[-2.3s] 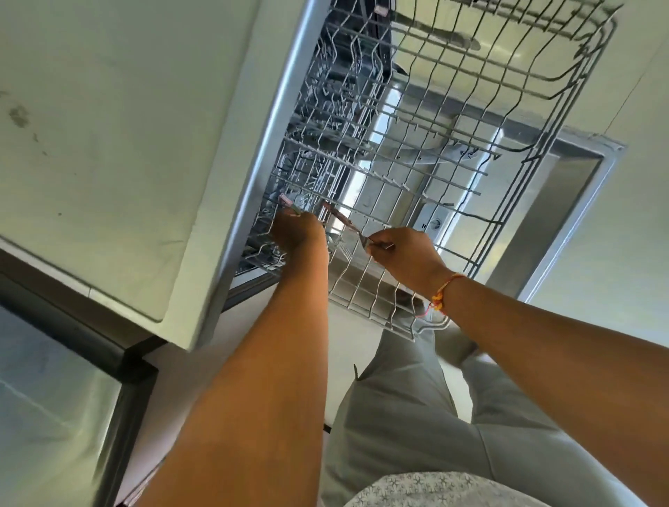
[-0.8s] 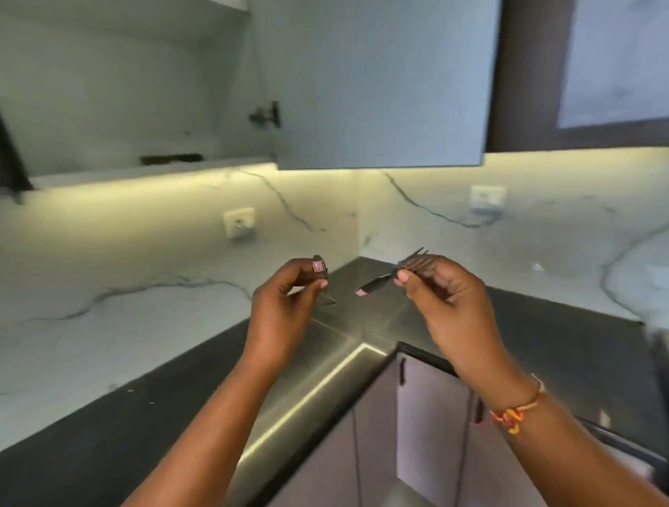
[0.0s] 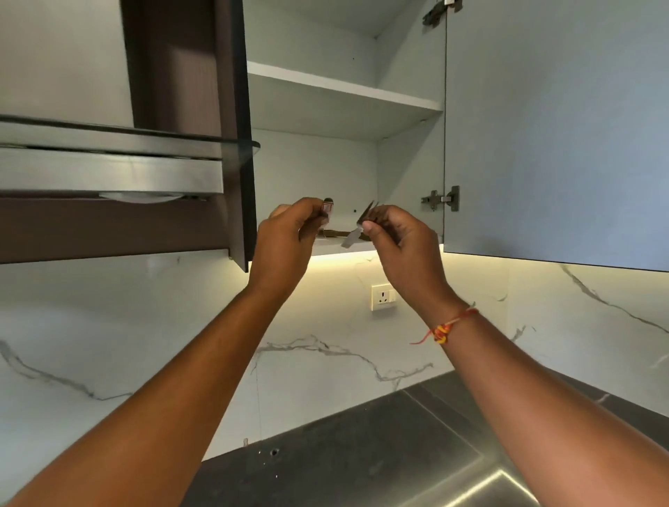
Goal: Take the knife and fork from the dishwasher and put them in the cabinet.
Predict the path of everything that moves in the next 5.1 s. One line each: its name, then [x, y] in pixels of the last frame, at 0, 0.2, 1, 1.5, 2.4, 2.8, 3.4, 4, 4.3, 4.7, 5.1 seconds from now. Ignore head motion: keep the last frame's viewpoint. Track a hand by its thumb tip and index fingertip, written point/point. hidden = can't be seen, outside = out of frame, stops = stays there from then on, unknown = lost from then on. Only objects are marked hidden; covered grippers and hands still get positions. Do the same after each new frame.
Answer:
steel fork with pink sticker: [326, 212] [321, 223] [296, 242] [288, 240] [274, 246] hidden hidden hidden hidden hidden hidden
steel fork with pink sticker: [359, 226] [357, 223] [311, 237] [308, 237] [302, 245] hidden hidden hidden hidden hidden hidden
left hand: [320, 217]/[325, 204] [314, 220]/[321, 214] [289, 239]/[290, 239] [280, 240]/[282, 232] [426, 419]/[421, 379] outside unknown
right hand: [368, 223]/[365, 220] [358, 219]/[354, 219] [309, 237]/[305, 238] [316, 233]/[300, 228] [440, 397]/[453, 378] outside unknown

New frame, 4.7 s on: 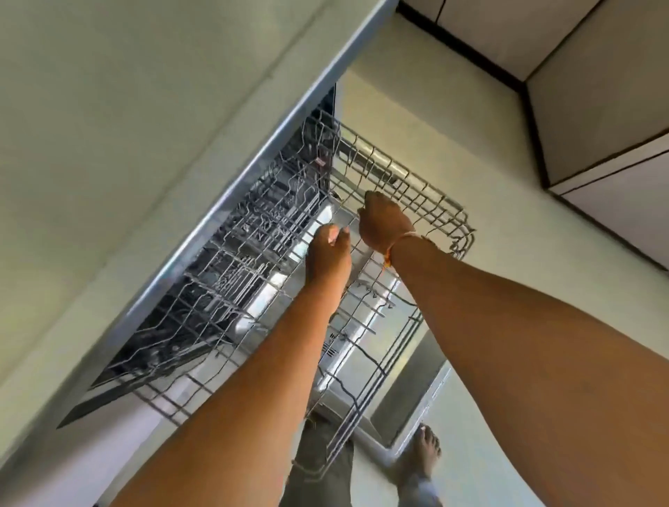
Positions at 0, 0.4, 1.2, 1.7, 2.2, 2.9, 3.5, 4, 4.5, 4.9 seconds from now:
steel table knife with red sticker: [344, 182] [344, 182] [344, 182] [356, 202] [360, 202] [365, 207] [346, 211] [288, 283] outside hidden
steel table knife: hidden hidden [346, 190] [358, 198] [365, 194] [376, 201] [365, 209] [384, 346] hidden hidden
left hand: [343, 227]/[339, 225] [343, 224]/[344, 220] [344, 225]/[348, 223] [337, 196]/[343, 191] [342, 192]/[348, 190] [342, 188]/[346, 186] [323, 208]/[329, 197] [299, 383]/[300, 378] unknown
right hand: [362, 211]/[366, 203] [373, 208]/[369, 202] [378, 211]/[374, 211] [379, 210]/[375, 210] [385, 213]/[377, 204] [401, 224]/[385, 205] [398, 236]/[385, 243] [386, 369]/[380, 368] outside unknown

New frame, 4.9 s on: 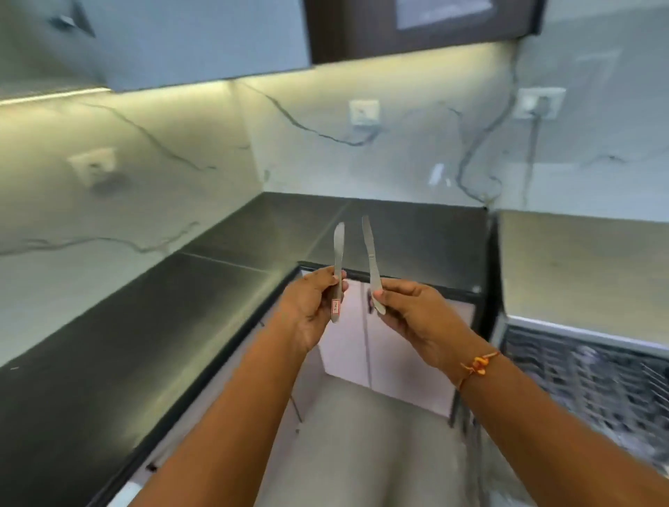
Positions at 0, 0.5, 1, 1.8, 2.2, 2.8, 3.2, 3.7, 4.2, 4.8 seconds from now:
steel table knife with red sticker: [338, 272] [7, 185] outside [2, 80] outside hidden hidden hidden hidden hidden
steel table knife: [373, 266] [71, 171] outside [26, 76] [27, 82] stops
brown cabinet door with pale inner face: [193, 40] [193, 40] [193, 40] [193, 40] [193, 40] [193, 40] [193, 40] [193, 40] outside outside
left hand: [338, 284]/[347, 279] [21, 195]/[28, 187] outside [13, 80]/outside outside [66, 104]/[53, 84] [135, 135]/[115, 95] [213, 112]/[192, 52] [238, 99]/[253, 35] [183, 94]/[184, 15]
right hand: [382, 294]/[375, 289] [86, 204]/[88, 193] outside/[2, 81] [35, 71]/[44, 71] [39, 71]/[46, 79] [83, 103]/[89, 88] [155, 108]/[172, 83] [239, 60]/[281, 20] [305, 12]/[325, 16] [228, 8]/[199, 17]

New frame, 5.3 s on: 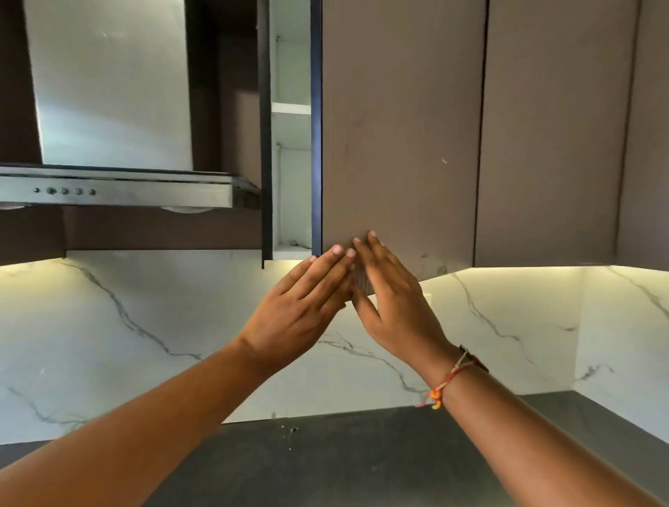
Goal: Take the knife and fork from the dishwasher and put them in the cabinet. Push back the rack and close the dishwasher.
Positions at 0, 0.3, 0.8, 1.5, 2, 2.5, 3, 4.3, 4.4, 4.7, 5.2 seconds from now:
brown cabinet door with pale inner face: [399, 136] [379, 150] [366, 163] [344, 197] [344, 197] hidden hidden hidden hidden hidden hidden
left hand: [340, 300]/[351, 262] [310, 298]/[301, 253] [294, 283]/[282, 245] [318, 307]/[309, 272] outside unknown
right hand: [352, 285]/[360, 240] [315, 283]/[324, 241] [293, 269]/[301, 239] [314, 289]/[326, 263] outside unknown

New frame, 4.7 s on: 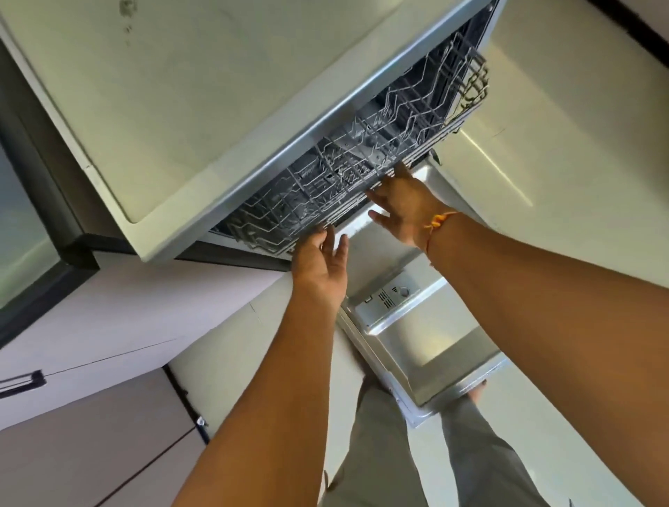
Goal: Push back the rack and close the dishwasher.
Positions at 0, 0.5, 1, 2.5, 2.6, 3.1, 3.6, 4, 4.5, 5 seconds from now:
upper wire dishwasher rack: [350, 162] [343, 153] [308, 157] [308, 157] [308, 157] [308, 157] [308, 157] hidden hidden hidden
steel dishwasher door: [413, 298] [413, 298] [413, 298] [447, 304] [457, 300] [449, 263] [397, 184] [374, 165] [370, 159] [366, 158]
left hand: [327, 231]/[329, 226] [314, 206]/[306, 198] [389, 277]/[408, 286] [488, 403]/[487, 418] [509, 424]/[491, 417] [456, 378]/[450, 327] [359, 266]/[348, 193] [321, 192]/[240, 101] [298, 176]/[251, 110] [295, 178]/[252, 121]
right hand: [376, 200]/[392, 162] [361, 165]/[370, 133] [438, 251]/[428, 256] [537, 360]/[504, 368] [548, 361]/[518, 372] [518, 309]/[509, 315] [458, 183]/[479, 147] [410, 122]/[354, 33] [395, 90]/[348, 31] [392, 88]/[347, 36]

